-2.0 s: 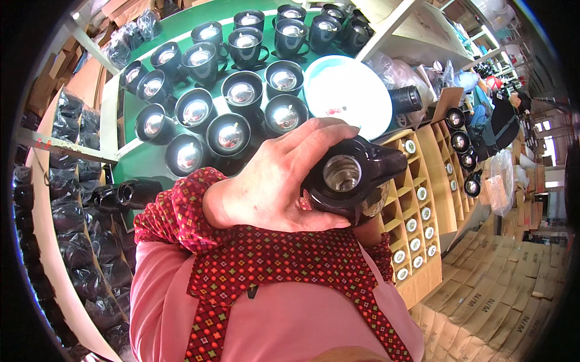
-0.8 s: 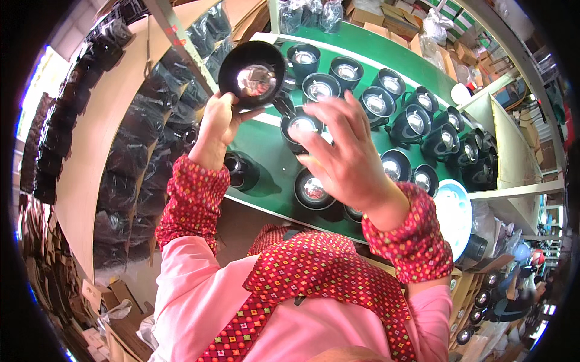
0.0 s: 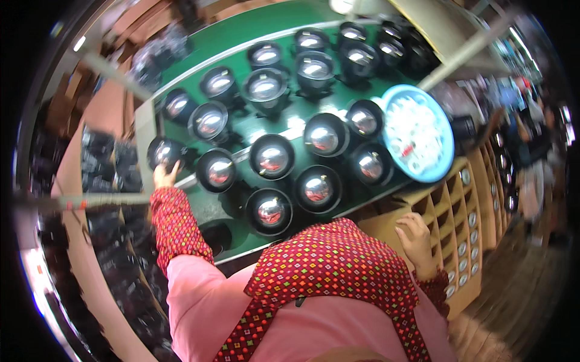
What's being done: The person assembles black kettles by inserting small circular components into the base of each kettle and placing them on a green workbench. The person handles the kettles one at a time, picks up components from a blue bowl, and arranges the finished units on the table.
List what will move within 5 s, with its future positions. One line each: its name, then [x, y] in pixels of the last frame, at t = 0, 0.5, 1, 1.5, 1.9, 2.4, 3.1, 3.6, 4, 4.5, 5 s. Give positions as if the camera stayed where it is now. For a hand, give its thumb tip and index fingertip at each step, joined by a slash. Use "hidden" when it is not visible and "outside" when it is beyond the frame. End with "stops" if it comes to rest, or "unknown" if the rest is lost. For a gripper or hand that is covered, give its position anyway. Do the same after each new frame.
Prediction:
black kettle shell: [216, 239] [216, 239] [216, 239] [216, 239] [216, 239] [216, 239] [253, 260] [396, 223] [414, 213] [351, 203] [206, 245]
silver glass liner with white ring: hidden [438, 295] [429, 290] [463, 278] [456, 243] [399, 205] [379, 212] [393, 217] [407, 221] [376, 218] [209, 255]
left hand: [181, 160]/[178, 155] [159, 148]/[164, 151] [181, 100]/[184, 92] [417, 228]/[440, 198] [434, 257]/[456, 214] [259, 223]/[225, 214] [243, 302]/[210, 275] [406, 279]/[420, 238] [418, 268]/[428, 218] [260, 237]/[287, 190] [211, 277]/[199, 257]
right hand: [398, 231]/[401, 225] [417, 274]/[420, 273] [422, 290]/[432, 286] [459, 282]/[470, 272] [458, 255]/[467, 204] [418, 184]/[379, 186] [410, 199]/[379, 194] [406, 227]/[393, 214] [433, 219]/[407, 213] [385, 267]/[390, 252] [243, 265]/[235, 265]

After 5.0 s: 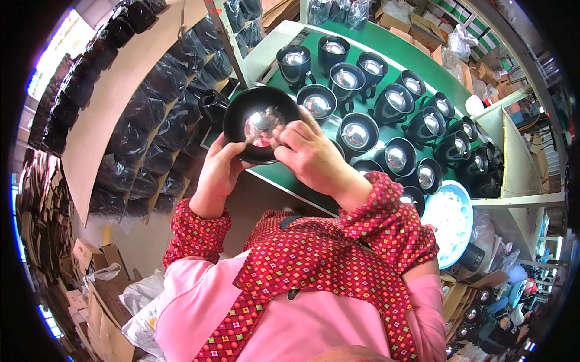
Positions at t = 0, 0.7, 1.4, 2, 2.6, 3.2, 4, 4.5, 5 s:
black kettle shell: [263, 124] [244, 95] [249, 91] [265, 99] stops
black kettle shell: [214, 106] [214, 106] [214, 106] [214, 106] [214, 106] [222, 111] [263, 111] [404, 234] [419, 244]
silver glass liner with white ring: [265, 127] [243, 94] [244, 85] [266, 97] stops
silver glass liner with white ring: [419, 327] [419, 327] [416, 323] [442, 329] [424, 254] [403, 218] [387, 214] [400, 221] [416, 229]
left hand: [240, 144]/[246, 125] [241, 99]/[246, 97] [245, 73]/[246, 78] [404, 252]/[435, 229] [398, 291]/[445, 234] [228, 101]/[207, 102] [210, 113]/[206, 97] [397, 274]/[438, 201] [417, 272]/[452, 207]
right hand: [284, 157]/[278, 151] [373, 249]/[377, 245] [412, 320]/[420, 324] [435, 331]/[450, 327] [440, 255]/[416, 228] [425, 227]/[392, 204] [411, 226]/[391, 205] [405, 266]/[397, 242] [424, 273]/[420, 250]

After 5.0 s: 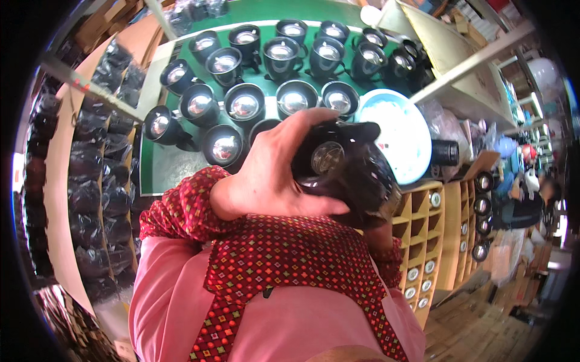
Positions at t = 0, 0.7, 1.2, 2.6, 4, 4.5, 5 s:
black kettle shell: [346, 172] [191, 65] [139, 39] [177, 53] hidden hidden hidden
silver glass liner with white ring: [327, 158] [193, 75] [143, 42] [175, 52] hidden hidden hidden
left hand: [337, 205]/[333, 112] [160, 94]/[183, 77] [133, 55]/[140, 49] [166, 43]/[165, 47] [340, 303]/[349, 309] [369, 315]/[370, 311] [414, 301]/[412, 297]
right hand: [383, 198]/[368, 176] [211, 93]/[207, 102] [223, 98]/[217, 80] [297, 210]/[302, 213] outside outside [424, 326]/[419, 329]

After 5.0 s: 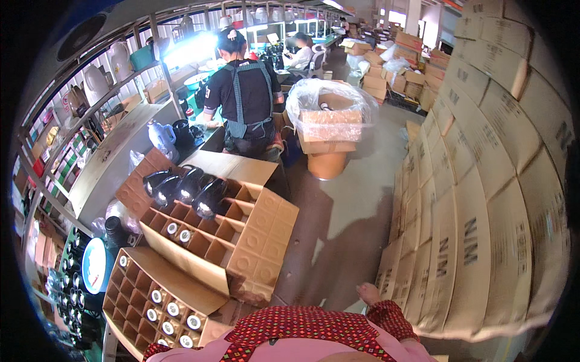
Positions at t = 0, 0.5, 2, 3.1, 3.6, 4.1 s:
left hand: [260, 310]/[258, 308] [305, 225]/[301, 225] [363, 97]/[361, 99] [334, 60]/[333, 63] [326, 75]/[325, 77] [321, 58]/[320, 59]
right hand: [355, 287]/[360, 293] [376, 221]/[380, 228] [407, 120]/[409, 123] [375, 83]/[376, 86] [355, 63]/[356, 65] [335, 45]/[335, 47]

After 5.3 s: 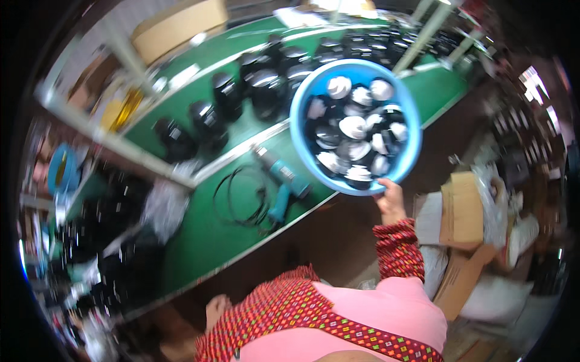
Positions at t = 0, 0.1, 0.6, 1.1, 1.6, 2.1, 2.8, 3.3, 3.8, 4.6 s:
blue bowl of kettle lids: [355, 127] [348, 143] [252, 213] [232, 216] [178, 244] stops
black kettle with handle: [133, 278] [133, 278] [133, 278] [133, 278] [139, 296] [141, 308] [135, 282] [117, 289] stops
black kettle with handle: [147, 240] [147, 240] [147, 240] [147, 240] [147, 240] [153, 238] [119, 255] stops
black and white kettle lid: hidden hidden hidden hidden hidden hidden hidden [201, 240] [203, 226] [118, 250]
black and white kettle lid: hidden hidden hidden hidden hidden hidden hidden hidden [199, 240] [124, 293]
left hand: [222, 295]/[226, 294] [222, 292]/[225, 290] [192, 319]/[192, 314] [144, 292]/[127, 284] [149, 304]/[138, 301] [145, 329]/[142, 320] [145, 291]/[134, 288] [157, 279]/[145, 257] [195, 250]/[195, 246] [125, 296]/[115, 286]
right hand: [380, 180]/[380, 176] [376, 198]/[376, 193] [295, 249]/[296, 240] [264, 267]/[264, 277] [154, 242]/[135, 224] [173, 232]/[149, 212] [169, 250]/[157, 227] [207, 251]/[191, 231] [196, 214]/[203, 212] [126, 250]/[111, 253]

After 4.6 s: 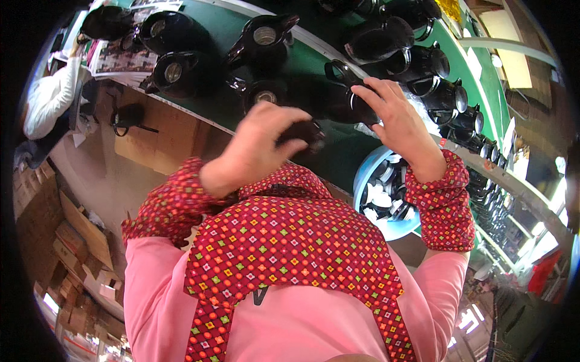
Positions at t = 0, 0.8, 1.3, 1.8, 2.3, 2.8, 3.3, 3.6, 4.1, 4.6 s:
black kettle with handle: [263, 95] [263, 95] [263, 95] [263, 95] [263, 95] [263, 95] [263, 95] [288, 136] [285, 128] [287, 127]
black kettle with handle: [349, 101] [349, 101] [368, 108] [358, 112] [367, 95] outside outside [391, 12] [388, 7] [378, 3]
black and white kettle lid: [372, 106] [385, 114] [389, 107] [380, 114] [406, 113] hidden outside outside outside outside
black and white kettle lid: [301, 138] [302, 106] hidden hidden hidden hidden [296, 146] [298, 141] [295, 131] [295, 129]
left hand: [299, 145]/[307, 120] [302, 99]/[297, 71] [343, 105]/[369, 70] [346, 116]/[356, 79] [386, 124]/[378, 105] [358, 95]/[375, 36] [275, 172]/[259, 124] [278, 169]/[266, 111] [283, 158]/[266, 101] [282, 156]/[266, 99]
right hand: [376, 121]/[356, 87] [396, 134]/[382, 88] [381, 126]/[402, 87] [369, 134]/[366, 98] [399, 106]/[417, 103] unknown

